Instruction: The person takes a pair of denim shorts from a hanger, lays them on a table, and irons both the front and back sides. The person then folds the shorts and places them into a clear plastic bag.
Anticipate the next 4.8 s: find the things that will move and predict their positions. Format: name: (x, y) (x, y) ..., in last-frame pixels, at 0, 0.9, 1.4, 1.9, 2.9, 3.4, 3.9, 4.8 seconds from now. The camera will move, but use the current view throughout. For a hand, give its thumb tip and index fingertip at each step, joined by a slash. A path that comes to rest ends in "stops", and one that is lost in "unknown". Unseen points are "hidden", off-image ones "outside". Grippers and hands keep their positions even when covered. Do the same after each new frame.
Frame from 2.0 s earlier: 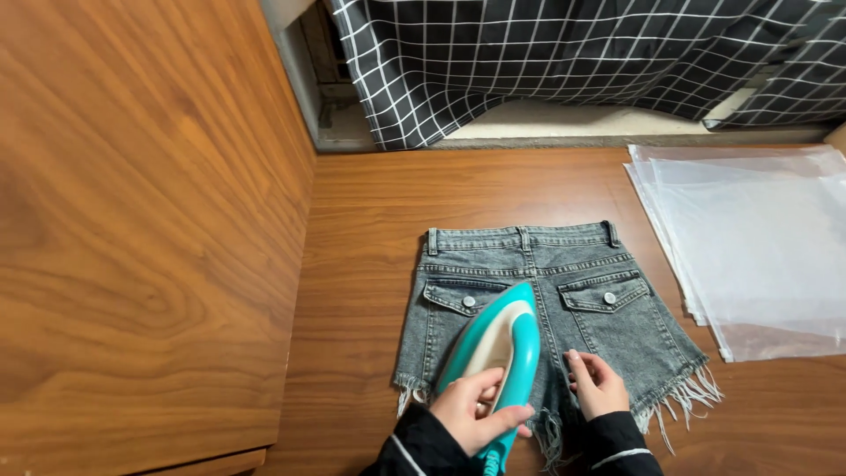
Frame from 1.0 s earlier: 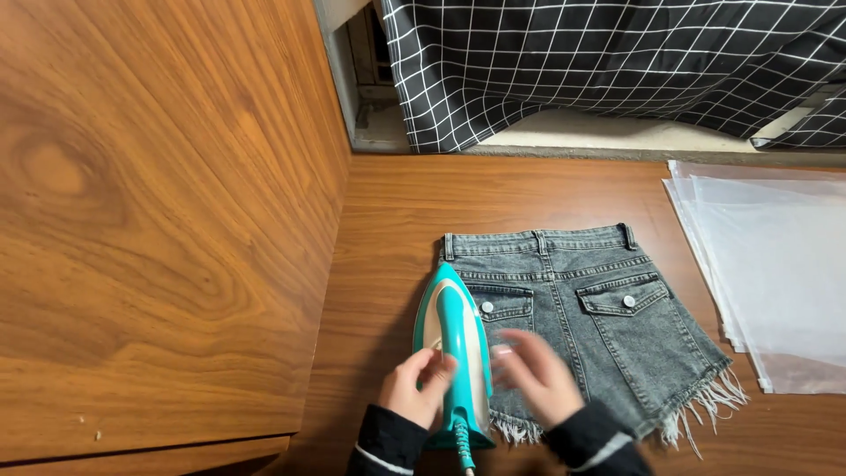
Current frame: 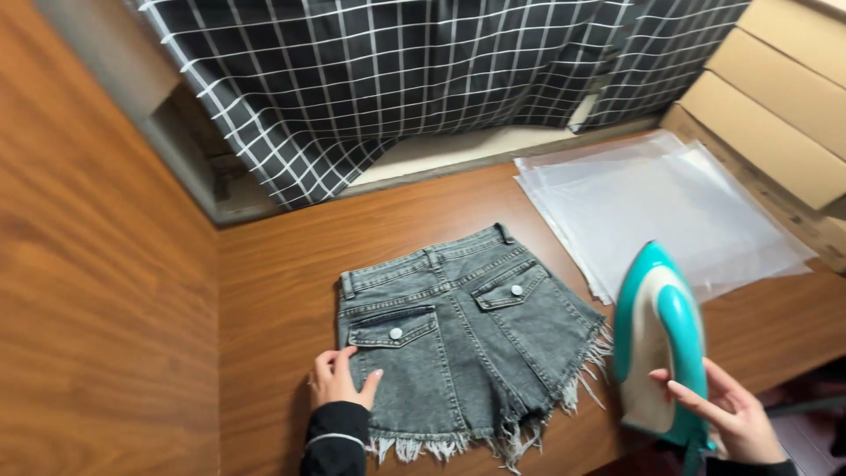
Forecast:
teal and white iron: (660, 346) (766, 355) (801, 353) (801, 353) (801, 353) (631, 356) (537, 318) (532, 336)
grey denim shorts: (463, 341) (472, 345) (540, 349) (527, 356) (459, 351) stops
left hand: (377, 374)/(354, 350) (371, 359)/(359, 346) (519, 396)/(500, 344) (374, 338)/(415, 347) (410, 343)/(387, 315) (467, 338)/(455, 307) (451, 335)/(441, 306) (593, 358)/(577, 350)
right hand: (677, 393)/(670, 362) (734, 396)/(783, 417) (494, 330)/(490, 311) (652, 255)/(644, 234) (750, 402)/(828, 420) (673, 337)/(647, 350) (547, 295)/(553, 321) (634, 369)/(607, 366)

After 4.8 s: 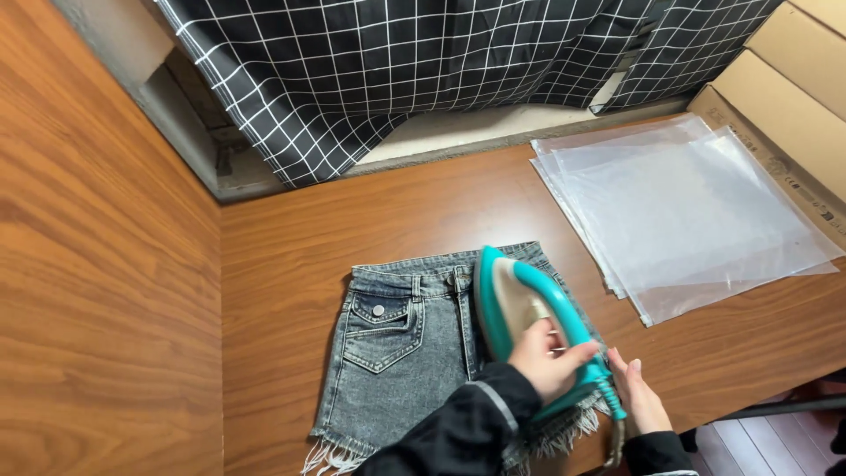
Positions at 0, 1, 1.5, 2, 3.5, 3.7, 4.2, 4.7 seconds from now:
teal and white iron: (535, 324) (511, 397) (592, 354) (578, 360) (394, 333) (382, 333) (445, 336) (465, 392)
left hand: (596, 345)/(580, 336) (433, 345)/(428, 310) (506, 341)/(487, 314) (648, 386)/(636, 384) (376, 326)/(382, 317) (365, 353)/(363, 354) (378, 365)/(383, 358) (486, 384)/(487, 382)
right hand: (635, 356)/(608, 351) (524, 422)/(521, 377) (611, 339)/(599, 329) (652, 342)/(599, 342) (421, 327)/(432, 288) (376, 327)/(394, 280) (454, 323)/(479, 284) (526, 338)/(509, 327)

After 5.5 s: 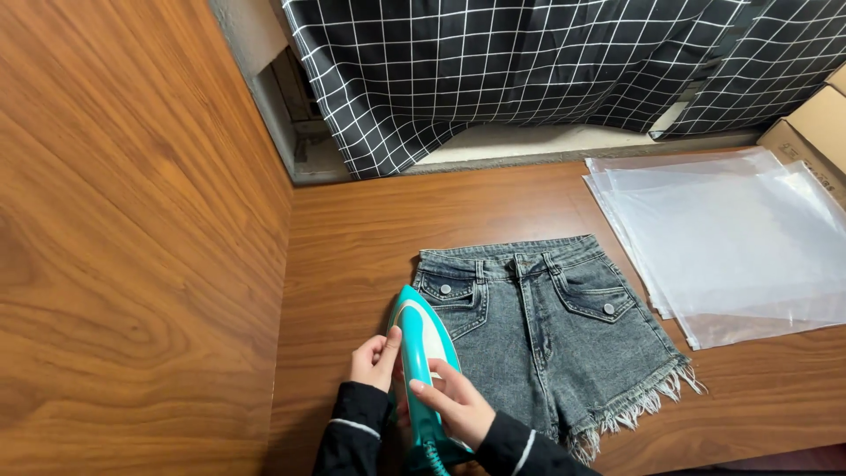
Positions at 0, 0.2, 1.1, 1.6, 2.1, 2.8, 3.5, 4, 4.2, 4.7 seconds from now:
teal and white iron: (423, 368) (440, 368) (780, 360) outside outside outside outside (628, 349) (542, 327) (626, 321)
grey denim shorts: (535, 344) (535, 344) (535, 344) (535, 344) (547, 338) (561, 317) (512, 340) stops
left hand: (397, 329)/(397, 360) (401, 338)/(403, 333) (413, 338)/(392, 320) (406, 336)/(386, 331) (482, 362)/(474, 344) (396, 314)/(412, 323) (397, 349)/(387, 332) (386, 339)/(387, 321) (386, 338)/(385, 322) (412, 342)/(397, 316)
right hand: (415, 384)/(409, 375) (444, 389)/(437, 384) (776, 435)/(805, 397) (786, 445)/(832, 423) (606, 408)/(602, 377) (692, 280)/(678, 254) (824, 456)/outside (652, 334)/(643, 344) (540, 299)/(546, 318) (643, 292)/(638, 311)

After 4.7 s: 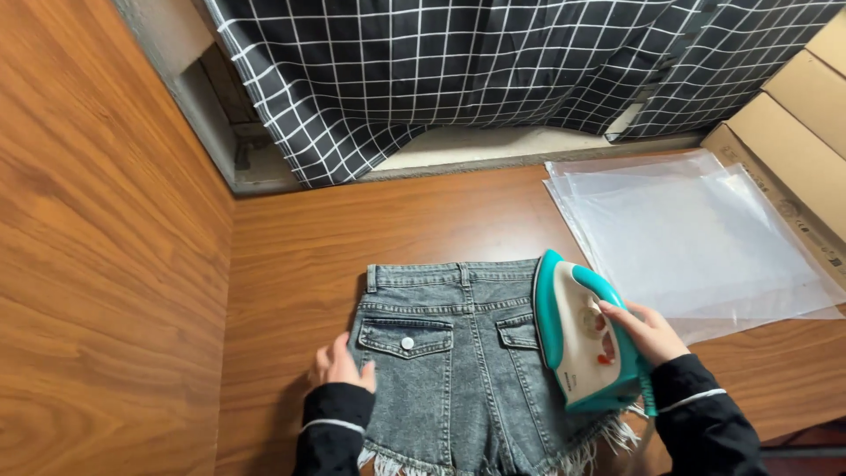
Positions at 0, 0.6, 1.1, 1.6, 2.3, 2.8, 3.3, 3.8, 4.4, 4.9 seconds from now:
teal and white iron: (586, 333) (579, 336) (490, 348) (528, 428) (617, 382) (590, 394) (539, 411) (467, 355) (402, 349) (480, 341)
left hand: (373, 363)/(356, 335) (629, 347)/(616, 343) (472, 364)/(469, 354) (452, 387)/(445, 348) (608, 395)/(588, 362) (659, 439)/(644, 413) (587, 458)/(579, 436) (506, 365)/(499, 361) (372, 359)/(372, 357) (399, 392)/(400, 361)
right hand: (600, 303)/(596, 321) (648, 367)/(622, 404) (552, 340)/(545, 325) (543, 454)/(532, 411) (664, 363)/(647, 360) (664, 384)/(616, 388) (589, 384)/(612, 366) (615, 370)/(634, 353) (386, 351)/(397, 309) (474, 325)/(484, 294)

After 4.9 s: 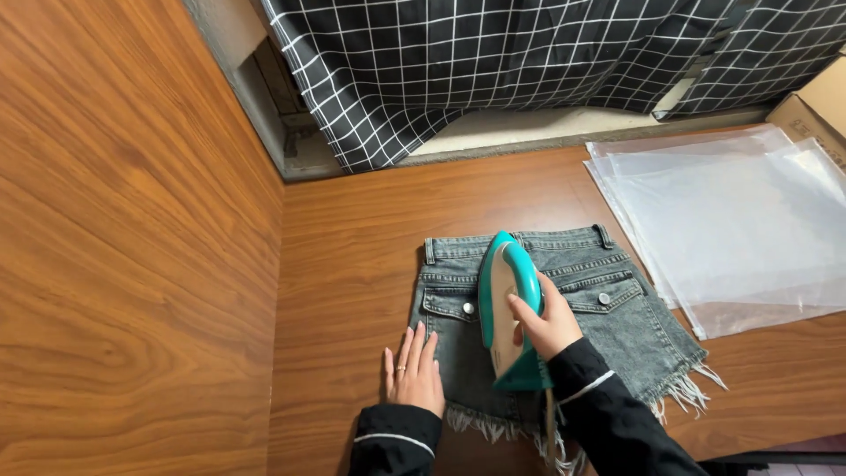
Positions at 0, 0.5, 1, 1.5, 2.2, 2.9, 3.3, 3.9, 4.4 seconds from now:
teal and white iron: (512, 311) (527, 380) (435, 370) (448, 369) (687, 365) outside outside stops
grey denim shorts: (545, 331) (545, 331) (545, 331) (545, 331) (545, 331) (545, 331) (542, 333) (597, 340) (526, 344)
left hand: (434, 365)/(435, 336) (543, 383)/(547, 386) (439, 370)/(447, 370) (389, 333)/(388, 326) (429, 350)/(421, 325) (421, 342)/(403, 317) (429, 333)/(422, 311) (419, 318)/(429, 306) (407, 341)/(393, 343)
right hand: (508, 299)/(518, 272) (584, 350)/(565, 336) (550, 355)/(552, 346) (419, 382)/(424, 380) (714, 463)/(699, 412) (842, 443)/outside (714, 438)/(708, 422) (548, 294)/(536, 276) (694, 331)/(684, 315)

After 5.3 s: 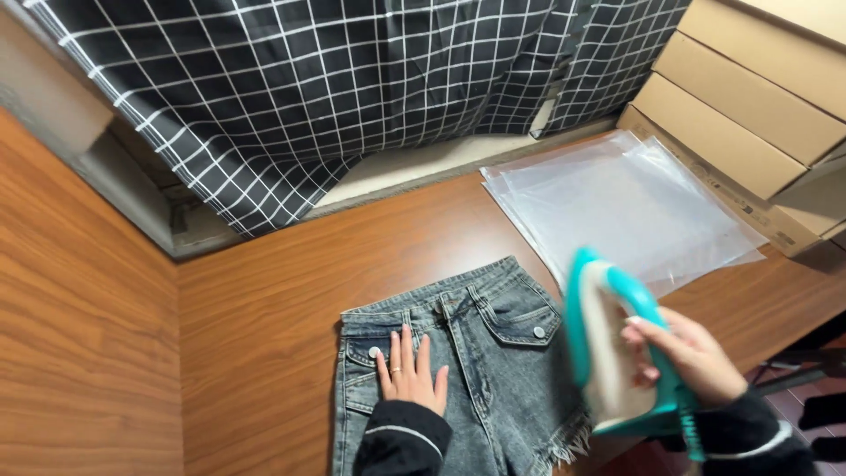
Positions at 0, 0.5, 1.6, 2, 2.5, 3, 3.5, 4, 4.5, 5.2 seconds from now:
teal and white iron: (624, 350) (514, 355) (479, 360) (481, 383) (548, 402) (589, 381) (523, 398) (485, 390) (391, 387) (377, 389)
left hand: (445, 368)/(426, 336) (428, 372)/(415, 341) (494, 368)/(484, 355) (440, 401)/(429, 366) (435, 393)/(426, 357) (613, 387)/(591, 369) (584, 415)/(566, 397) (518, 395)/(507, 382) (409, 378)/(410, 366) (355, 413)/(344, 391)
right hand: (631, 324)/(628, 333) (505, 325)/(516, 335) (573, 350)/(568, 342) (484, 383)/(479, 348) (557, 417)/(555, 378) (650, 339)/(601, 338) (598, 363)/(583, 358) (576, 364)/(592, 343) (603, 354)/(613, 332) (366, 390)/(373, 356)

